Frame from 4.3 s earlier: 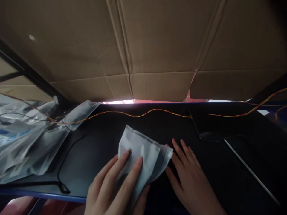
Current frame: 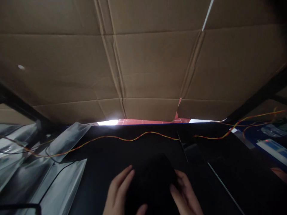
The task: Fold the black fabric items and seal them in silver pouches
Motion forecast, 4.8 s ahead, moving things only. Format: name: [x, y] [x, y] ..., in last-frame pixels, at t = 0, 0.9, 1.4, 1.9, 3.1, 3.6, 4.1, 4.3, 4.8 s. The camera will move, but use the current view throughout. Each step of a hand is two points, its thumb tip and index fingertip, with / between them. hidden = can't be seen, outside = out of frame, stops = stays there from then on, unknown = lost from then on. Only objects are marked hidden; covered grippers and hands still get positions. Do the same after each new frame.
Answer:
black fabric item: [152, 185] [152, 188] [149, 184] [147, 188] [145, 185] [141, 187] [141, 187] [143, 185] [142, 184]
right hand: [173, 182]/[170, 170] [189, 193]/[186, 195] [158, 179]/[154, 159] [158, 206]/[150, 177] [169, 173]/[165, 153] outside [165, 194]/[155, 181] [162, 171]/[157, 153] [170, 147]/[165, 148]

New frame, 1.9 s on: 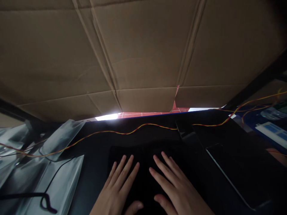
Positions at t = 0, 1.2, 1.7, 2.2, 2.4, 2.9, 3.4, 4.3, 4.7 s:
black fabric item: [146, 179] [143, 176] [140, 178] [140, 179] [141, 177] [141, 176] [144, 181] [144, 175] [143, 166]
left hand: [142, 199]/[139, 165] [125, 176]/[124, 153] unknown
right hand: [157, 194]/[148, 168] [167, 163]/[163, 145] [163, 211]/[159, 213] [163, 184]/[154, 172] [161, 162]/[155, 145] [167, 138]/[163, 139] [183, 164]/[175, 161] [165, 209]/[156, 186] [168, 176]/[161, 170]

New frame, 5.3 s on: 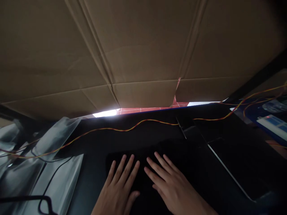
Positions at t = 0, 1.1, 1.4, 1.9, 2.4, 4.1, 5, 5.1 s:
silver frosted zip pouch: [58, 184] [58, 184] [58, 184] [58, 184] [58, 184] hidden [113, 173] [114, 173]
black fabric item: [144, 167] [134, 169] [136, 168] [136, 166] [131, 170] [141, 184] [146, 195] [150, 200]
left hand: [136, 186]/[140, 164] [110, 185]/[116, 166] [111, 184]/[121, 166] [110, 183]/[113, 162] [110, 187]/[116, 167] unknown
right hand: [156, 180]/[143, 168] [146, 180]/[137, 172] [152, 169]/[146, 155] [162, 153]/[166, 156] [137, 180]/[131, 169] [136, 193]/[127, 186] outside/[138, 187] outside/[142, 198]

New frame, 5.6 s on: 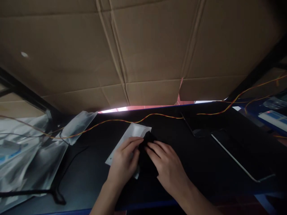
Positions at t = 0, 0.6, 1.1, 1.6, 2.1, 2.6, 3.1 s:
silver frosted zip pouch: [128, 148] [133, 150] [134, 161] [137, 166] [145, 169] [149, 169] [147, 163]
black fabric item: [147, 155] [144, 162] hidden hidden hidden hidden hidden
left hand: [135, 147]/[145, 141] [139, 150]/[146, 140] [141, 164]/[141, 143] [143, 167]/[143, 145] [155, 173]/[150, 147] [154, 180]/[147, 150] [155, 177]/[143, 146]
right hand: [158, 157]/[145, 147] [149, 166]/[139, 151] [139, 168]/[127, 160] [131, 178]/[120, 172] [157, 175]/[145, 159] [162, 169]/[151, 153] [167, 174]/[154, 162]

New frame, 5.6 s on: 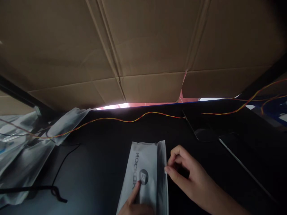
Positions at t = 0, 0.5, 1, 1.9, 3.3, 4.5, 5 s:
silver frosted zip pouch: [144, 180] [147, 182] [151, 184] [148, 183] [146, 175] [158, 180] [122, 162]
right hand: [166, 167]/[169, 168] [164, 159]/[170, 163] [169, 168]/[172, 169] [163, 179]/[163, 168] [163, 162]/[165, 155] [168, 137]/[171, 136] [180, 164]/[174, 151]

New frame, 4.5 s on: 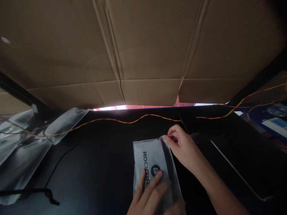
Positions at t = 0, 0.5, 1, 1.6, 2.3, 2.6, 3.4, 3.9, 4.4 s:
silver frosted zip pouch: [156, 175] [123, 159] [76, 163] [76, 163] [68, 165] [115, 160] [150, 174] [146, 173] [151, 174]
left hand: [169, 209]/[173, 187] [125, 160]/[129, 145] [123, 175]/[132, 158] [149, 169]/[149, 148] [91, 152]/[90, 138] [116, 167]/[116, 147] [156, 175]/[157, 151] [145, 167]/[153, 148] [146, 171]/[148, 149]
right hand: [165, 137]/[168, 137] [176, 163]/[170, 152] [183, 162]/[175, 151] [164, 171]/[159, 151] [164, 172]/[159, 151] [164, 172]/[159, 152] [160, 145]/[159, 154] [159, 185]/[168, 196] unknown

